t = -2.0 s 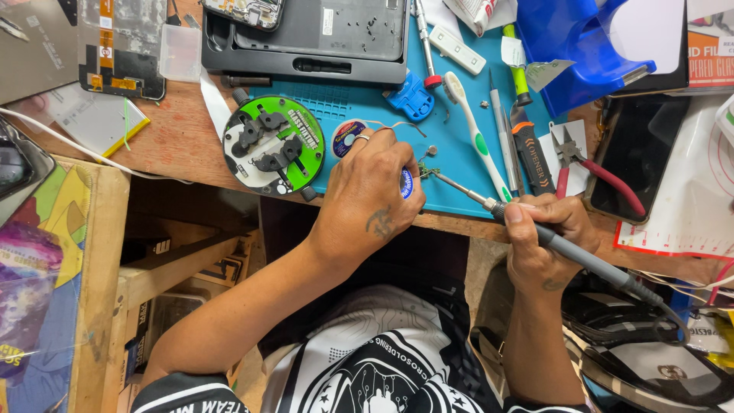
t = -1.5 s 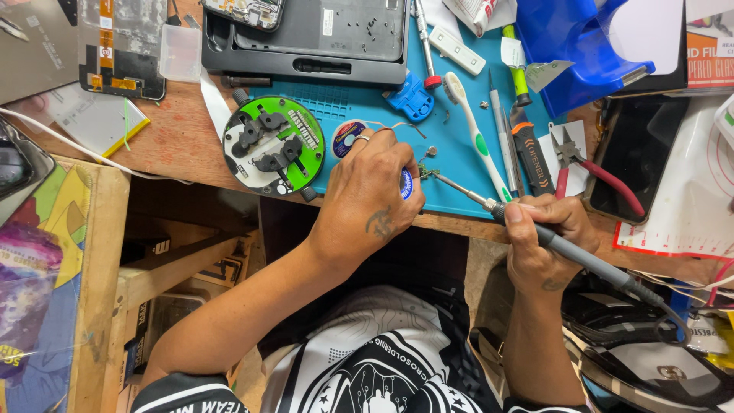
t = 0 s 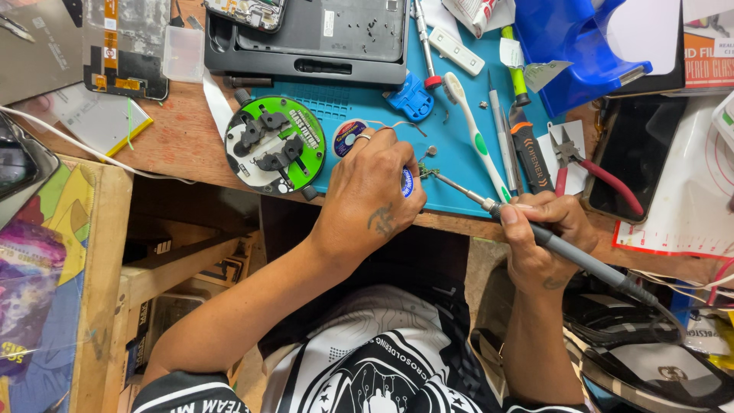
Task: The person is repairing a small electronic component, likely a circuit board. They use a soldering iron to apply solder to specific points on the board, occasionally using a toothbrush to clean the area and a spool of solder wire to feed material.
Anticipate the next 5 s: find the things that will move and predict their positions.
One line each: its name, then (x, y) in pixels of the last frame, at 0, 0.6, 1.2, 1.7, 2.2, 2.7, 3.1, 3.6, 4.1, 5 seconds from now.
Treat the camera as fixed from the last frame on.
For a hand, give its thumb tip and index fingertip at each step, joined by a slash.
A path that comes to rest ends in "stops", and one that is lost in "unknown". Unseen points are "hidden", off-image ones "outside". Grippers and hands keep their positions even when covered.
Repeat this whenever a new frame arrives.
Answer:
grey soldering iron: (544, 237) (549, 238) (546, 237) (548, 234) (547, 233) (555, 236) (563, 237) (530, 227) (544, 209) (552, 202)
blue solder wire spool: (399, 181) (399, 182) (399, 182) (401, 182) (400, 182) (380, 167) (382, 169) (373, 138) (357, 141) (340, 118)
purple desoldering wick spool: (350, 137) (350, 137) (350, 137) (350, 137) (350, 137) (342, 116) (347, 109) (336, 101) (322, 91) (322, 91)
left hand: (410, 177)/(404, 174) (411, 177)/(405, 173) (413, 176)/(405, 174) (420, 179)/(410, 175) (418, 180)/(409, 176) (399, 159)/(391, 156) (395, 162)/(398, 149) (404, 118)/(383, 102) (419, 182)/(428, 149) (406, 165)/(393, 161)
right hand: (509, 208)/(527, 217) (516, 207)/(531, 217) (512, 205)/(529, 217) (516, 201)/(532, 213) (515, 201)/(529, 217) (524, 203)/(540, 212) (544, 207)/(556, 217) (534, 243)/(533, 209) (529, 204)/(535, 177) (545, 207)/(551, 183)

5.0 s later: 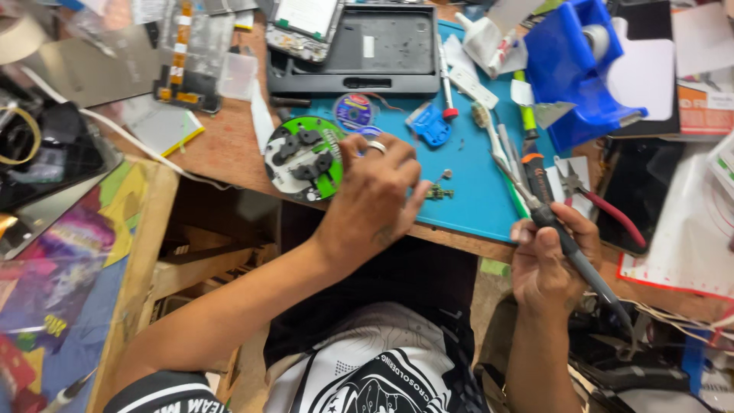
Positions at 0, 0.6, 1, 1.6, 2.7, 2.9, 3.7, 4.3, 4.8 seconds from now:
grey soldering iron: (557, 232) (555, 228) (555, 238) (540, 267) (539, 267) (539, 267) (534, 265) (540, 268) (543, 269)
left hand: (423, 186)/(412, 182) (435, 209)/(428, 196) (428, 204)/(423, 194) (430, 204)/(421, 199) stops
right hand: (550, 235)/(557, 214) (546, 230)/(557, 213) (541, 231)/(553, 218) (513, 247)/(533, 250) (508, 242)/(523, 245) (508, 241)/(523, 245) (502, 245)/(523, 246) (509, 244)/(528, 247) (511, 243)/(528, 245)

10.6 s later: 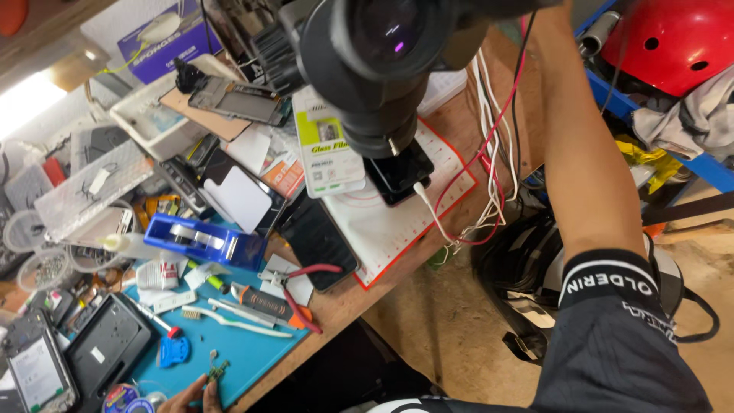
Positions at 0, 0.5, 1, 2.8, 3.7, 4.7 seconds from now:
small green circuit board: (217, 371) (217, 369) (217, 369) (233, 358) (232, 363) (232, 364)

